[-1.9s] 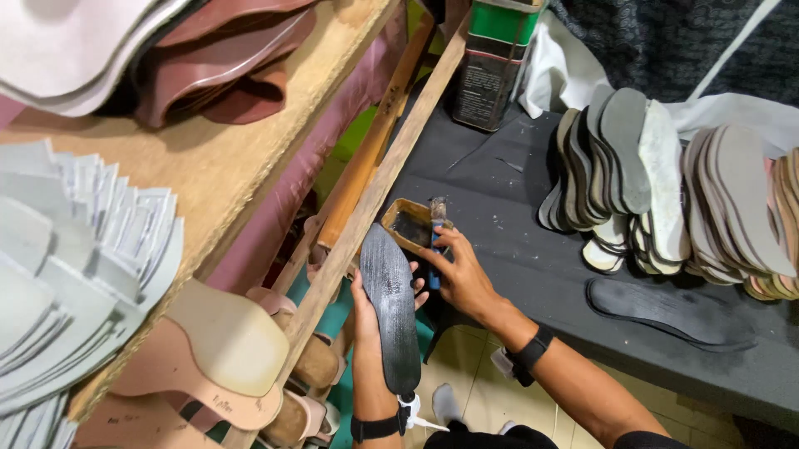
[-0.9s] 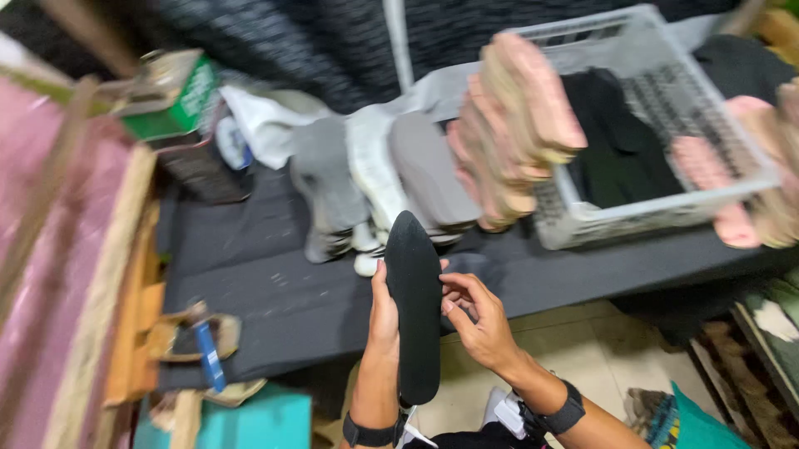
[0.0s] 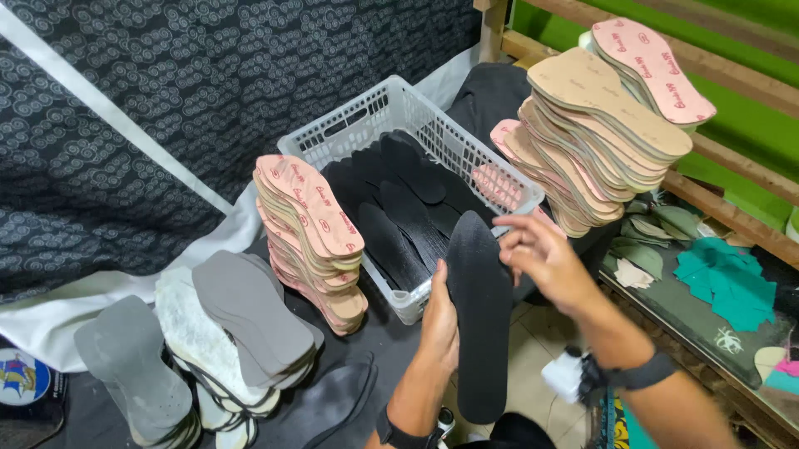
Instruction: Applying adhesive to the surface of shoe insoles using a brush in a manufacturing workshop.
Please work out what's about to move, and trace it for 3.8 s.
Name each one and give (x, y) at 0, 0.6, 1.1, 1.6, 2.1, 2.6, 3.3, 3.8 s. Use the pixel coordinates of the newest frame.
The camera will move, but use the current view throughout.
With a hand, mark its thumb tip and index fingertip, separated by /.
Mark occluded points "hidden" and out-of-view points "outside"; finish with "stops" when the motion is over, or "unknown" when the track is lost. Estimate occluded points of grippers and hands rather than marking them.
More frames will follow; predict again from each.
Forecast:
black insole: (482, 314) (454, 165) (431, 168) (438, 193) (442, 199) (442, 199) hidden hidden
black insole: (327, 405) (327, 405) (327, 405) (327, 405) (327, 405) (327, 405) (301, 407) (304, 403)
left hand: (441, 262)/(488, 262) (400, 233)/(405, 213) (391, 250)/(391, 233) (392, 246)/(395, 231) (389, 257)/(394, 243) (253, 427)/(263, 408) outside outside/(228, 443)
right hand: (505, 255)/(497, 225) (456, 93)/(451, 88) (416, 120)/(412, 118) (424, 156)/(423, 151) (406, 122)/(398, 111) (468, 236)/(429, 214) (332, 399)/(323, 361) (331, 398)/(328, 356)

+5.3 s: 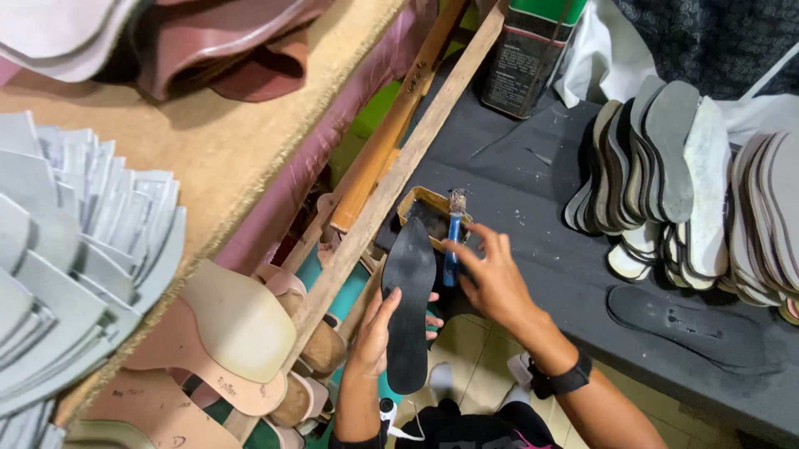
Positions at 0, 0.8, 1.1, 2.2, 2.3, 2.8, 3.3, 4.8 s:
blue-handled glue brush: (453, 236) (466, 247) (452, 249) (513, 239) (511, 246) (478, 277) (456, 347) (532, 324)
black insole: (408, 303) (393, 290) (393, 293) (422, 294) (428, 295) (440, 305) (435, 300) (461, 326)
left hand: (396, 289)/(417, 280) (379, 275)/(398, 264) (379, 277)/(394, 262) (391, 273)/(438, 269) (398, 273)/(444, 270) (418, 280)/(458, 286) (371, 285)/(443, 278) (431, 296)/(481, 307)
right hand: (466, 280)/(446, 243) (461, 252)/(462, 243) (448, 256)/(447, 245) (534, 245)/(527, 232) (525, 257)/(524, 243) (473, 295)/(474, 283) (453, 371)/(450, 358) (531, 348)/(526, 335)

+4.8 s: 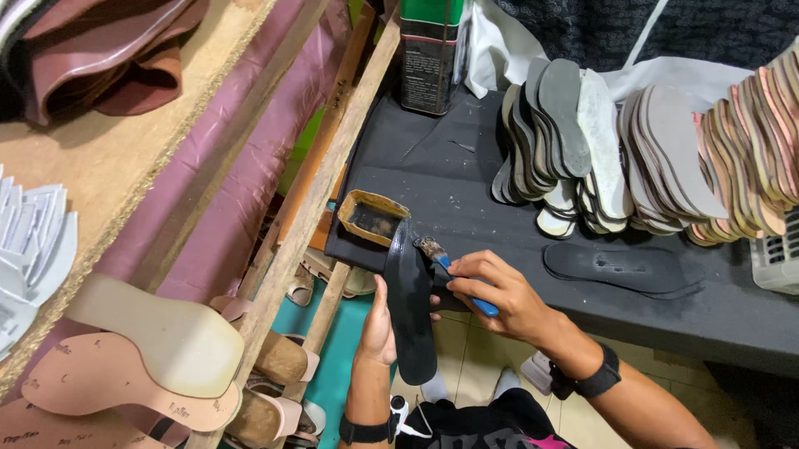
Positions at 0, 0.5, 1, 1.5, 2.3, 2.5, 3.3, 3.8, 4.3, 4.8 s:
blue-handled glue brush: (456, 276) (481, 285) (462, 329) (498, 259) (495, 242) (450, 301) (473, 326) (473, 332) (536, 275) (552, 359)
black insole: (409, 301) (418, 299) (417, 289) (436, 299) (438, 301) (427, 295) (429, 295) (435, 294) (459, 294) (506, 295)
left hand: (374, 278)/(423, 279) (383, 271)/(429, 261) (379, 262)/(424, 252) (404, 266)/(444, 258) (412, 267)/(452, 264) (401, 262)/(437, 263) (401, 260)/(442, 259) (407, 257)/(447, 261) (436, 260)/(476, 261) (481, 264)/(522, 270)
right hand: (459, 298)/(450, 286) (483, 300)/(481, 290) (476, 358)/(456, 338) (498, 270)/(498, 260) (494, 254)/(491, 244) (466, 331)/(444, 310) (475, 338)/(471, 331) (473, 354)/(468, 344) (539, 280)/(538, 272) (555, 390)/(545, 367)

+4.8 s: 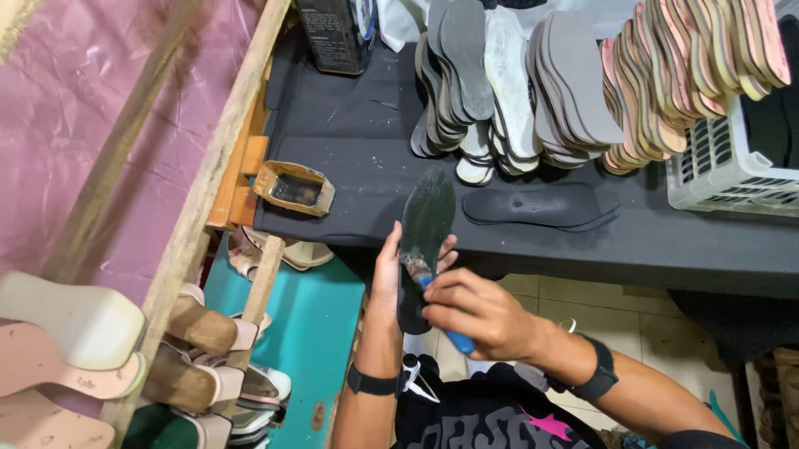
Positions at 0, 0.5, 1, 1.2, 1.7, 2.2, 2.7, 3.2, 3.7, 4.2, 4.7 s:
blue-handled glue brush: (438, 303) (478, 377) (506, 312) (505, 332) (512, 284) (509, 303) (487, 340) (467, 331) (432, 301) (371, 189) (316, 189)
black insole: (423, 249) (441, 255) (450, 248) (440, 238) (448, 228) (454, 237) (443, 242) (427, 237) (367, 223) (295, 245) (276, 258)
left hand: (395, 222)/(437, 223) (403, 231)/(444, 225) (408, 229)/(453, 223) (399, 223)/(438, 213) (406, 218)/(449, 208) (414, 225)/(456, 217) (407, 229)/(446, 219) (391, 226)/(429, 214) (338, 219)/(374, 202) (267, 245)/(299, 223) (247, 254)/(280, 235)
right hand: (444, 332)/(428, 311) (491, 413)/(480, 393) (510, 330)/(511, 322) (514, 357)/(507, 343) (518, 302)/(520, 291) (519, 310)/(515, 302) (508, 376)/(486, 353) (482, 358)/(467, 338) (451, 304)/(434, 297) (368, 192)/(365, 184) (328, 219)/(296, 197)

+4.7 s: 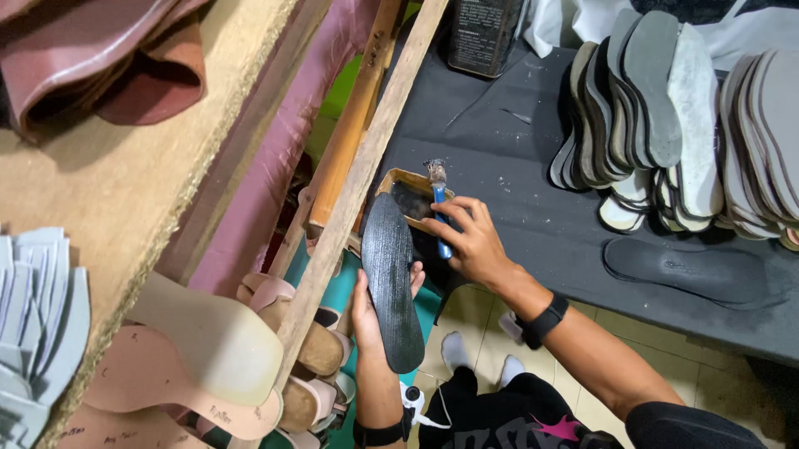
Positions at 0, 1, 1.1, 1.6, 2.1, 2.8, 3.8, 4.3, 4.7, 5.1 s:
black insole: (391, 282) (658, 327) (737, 363) outside outside outside outside outside hidden hidden
left hand: (359, 271)/(393, 253) (661, 290)/(701, 299) (751, 323)/(781, 335) outside outside outside outside outside (706, 274)/(697, 264) (632, 290)/(634, 255)
right hand: (452, 246)/(428, 220) (785, 348)/outside outside outside outside outside outside outside unknown

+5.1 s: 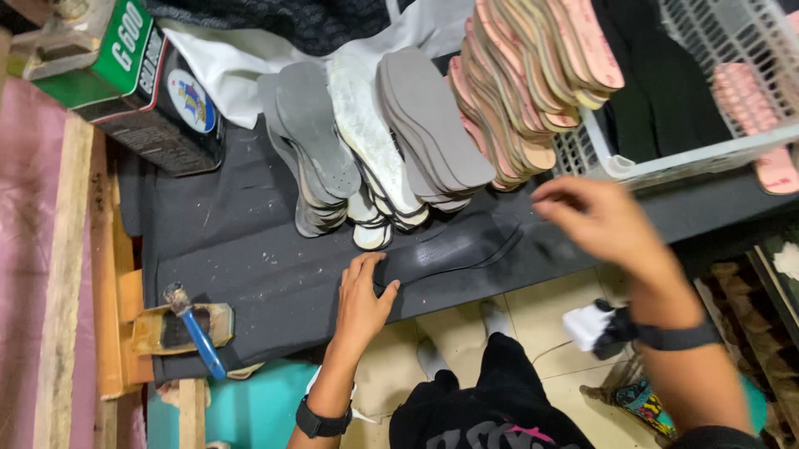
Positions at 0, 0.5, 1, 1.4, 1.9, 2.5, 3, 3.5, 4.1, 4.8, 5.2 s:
blue-handled glue brush: (195, 331) (195, 331) (195, 331) (195, 331) (195, 331) (195, 331) (179, 342) (182, 336) (226, 277) (155, 406) (195, 444)
black insole: (441, 251) (448, 239) (443, 245) (453, 241) (354, 332) (273, 378) (270, 361) (272, 359) (274, 352) (301, 338) (293, 346)
left hand: (395, 284)/(381, 255) (407, 281)/(381, 244) (407, 280)/(383, 244) (398, 279)/(369, 246) (294, 390)/(320, 345) (155, 432)/(209, 395) (148, 412)/(204, 375) (150, 406)/(205, 377) (136, 408)/(201, 364) (187, 376)/(233, 336) (170, 389)/(227, 351)
right hand: (547, 208)/(541, 196) (499, 233)/(514, 203) (496, 235)/(515, 204) (503, 232)/(512, 204) (302, 303)/(287, 277) (243, 341)/(190, 350) (182, 352)/(169, 348) (182, 345)/(173, 336) (231, 267)/(227, 267) (178, 417)/(139, 423) outside

